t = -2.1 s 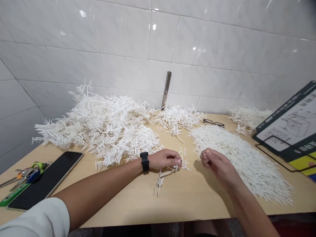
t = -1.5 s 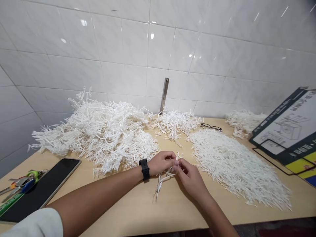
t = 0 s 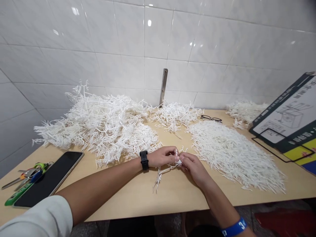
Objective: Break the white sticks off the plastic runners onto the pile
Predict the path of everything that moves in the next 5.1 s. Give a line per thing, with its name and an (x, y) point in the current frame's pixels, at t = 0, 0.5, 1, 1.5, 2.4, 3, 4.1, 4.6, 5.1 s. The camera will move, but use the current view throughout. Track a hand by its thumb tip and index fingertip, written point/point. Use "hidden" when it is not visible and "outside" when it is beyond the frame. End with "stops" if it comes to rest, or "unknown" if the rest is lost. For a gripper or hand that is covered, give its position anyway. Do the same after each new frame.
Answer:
small white plastic runner: (169, 169) (167, 168) (166, 170) (166, 173) (168, 172) (168, 170) (234, 103) hidden hidden
left hand: (181, 161)/(175, 161) (179, 158)/(175, 160) (180, 161)/(175, 165) (178, 167)/(171, 169) (179, 158)/(174, 163) (178, 155)/(173, 161) (177, 151)/(179, 149) (178, 163)/(183, 164) (174, 158)/(176, 147)
right hand: (178, 157)/(183, 168) (176, 157)/(178, 166) (175, 159)/(180, 169) (176, 165)/(185, 173) (179, 160)/(180, 157) (204, 165)/(202, 174) (199, 131)/(198, 127) (157, 126)/(155, 123) (147, 138)/(145, 131)

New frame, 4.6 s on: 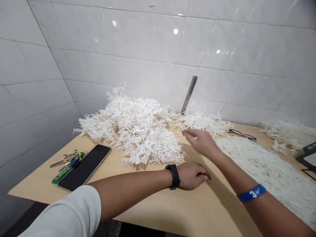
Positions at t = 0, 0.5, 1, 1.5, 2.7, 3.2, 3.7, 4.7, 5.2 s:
white plastic runner with sticks: hidden hidden (175, 128) (185, 98) hidden (300, 4) outside (213, 194) (230, 215)
tangled clump of white plastic runners: (151, 145) (151, 145) (159, 137) (167, 132) hidden (222, 122) (191, 129) (162, 136) (169, 143)
left hand: (206, 178)/(212, 182) (201, 172)/(203, 159) (198, 169)/(196, 157) (198, 169)/(198, 155) (207, 148)/(208, 153) unknown
right hand: (186, 133)/(183, 130) (172, 144)/(170, 136) (178, 117)/(178, 121) (192, 75)/(190, 76) unknown

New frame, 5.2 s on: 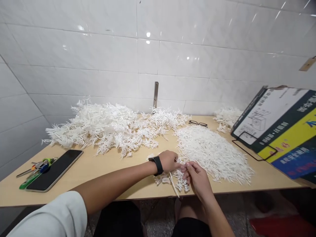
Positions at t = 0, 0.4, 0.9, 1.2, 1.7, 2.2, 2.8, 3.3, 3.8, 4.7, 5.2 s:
white plastic runner with sticks: (174, 178) (169, 170) (165, 173) (166, 177) (162, 180) (164, 185) (163, 185) (163, 187) (163, 176) (164, 182) (163, 177)
left hand: (184, 167)/(175, 165) (175, 159)/(175, 155) (177, 161)/(174, 162) (177, 164)/(174, 166) (178, 171)/(170, 173) (177, 170)/(171, 174) (177, 166)/(172, 172) (177, 170)/(173, 173) (174, 158)/(169, 161) (176, 165)/(173, 168) (173, 156)/(171, 162)
right hand: (185, 162)/(184, 169) (181, 162)/(181, 160) (176, 165)/(179, 164) (173, 166)/(176, 172) (180, 164)/(182, 180) (170, 173)/(178, 177) (176, 165)/(179, 175) (180, 163)/(183, 177) (203, 147)/(196, 143) (178, 162)/(182, 175) (197, 143)/(194, 138)

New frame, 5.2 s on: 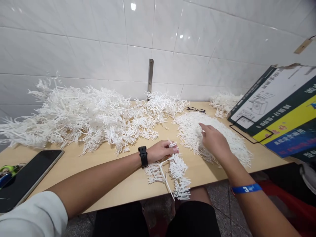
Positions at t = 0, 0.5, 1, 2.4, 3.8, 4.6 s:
white plastic runner with sticks: (170, 173) (173, 173) (170, 180) (172, 176) (173, 180) (171, 182)
left hand: (181, 150)/(177, 155) (184, 153)/(178, 154) (182, 163)/(172, 166) (184, 163)/(175, 160) (189, 163)/(173, 162) (187, 164)/(173, 166)
right hand: (203, 132)/(199, 126) (180, 154)/(186, 164) (211, 150)/(214, 162) (194, 148)/(185, 143) (220, 138)/(209, 132) (199, 132)/(199, 140)

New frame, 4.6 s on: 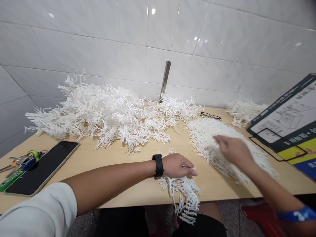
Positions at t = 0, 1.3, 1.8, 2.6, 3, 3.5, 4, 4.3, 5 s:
white plastic runner with sticks: (182, 191) (184, 184) (183, 190) (181, 190) (179, 192) (179, 190) (179, 184) (181, 183) (183, 176)
left hand: (202, 175)/(185, 174) (192, 167)/(192, 164) (192, 176)/(187, 168) (190, 173)/(192, 171) (188, 173)/(190, 176) (201, 176)/(191, 183) (196, 171)/(198, 172) (194, 163)/(201, 164) (191, 149)/(194, 145)
right hand: (215, 141)/(214, 149) (189, 172)/(197, 174) (185, 172)/(194, 169) (184, 174)/(193, 166) (194, 170)/(193, 175) (199, 172)/(214, 184) (226, 136)/(217, 135) (219, 134)/(226, 141) (193, 163)/(191, 163)

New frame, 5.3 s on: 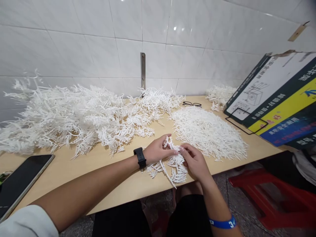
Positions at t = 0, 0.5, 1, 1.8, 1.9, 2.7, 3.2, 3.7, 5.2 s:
white plastic runner with sticks: (169, 167) (168, 170) (169, 173) (171, 175) (171, 176) (173, 174) (170, 171) stops
left hand: (178, 152)/(173, 138) (178, 153)/(170, 158) (180, 160)/(170, 159) (181, 162)/(171, 164) (180, 161)/(171, 163) (173, 160)/(174, 160) (165, 156)/(175, 157) (174, 152)/(174, 141) (171, 154)/(177, 152)
right hand: (181, 148)/(179, 152) (173, 157)/(174, 156) (182, 150)/(184, 163) (179, 152)/(185, 165) (180, 152)/(184, 163) (178, 153)/(181, 164) (186, 145)/(182, 157) (184, 148)/(180, 149) (179, 150)/(178, 154)

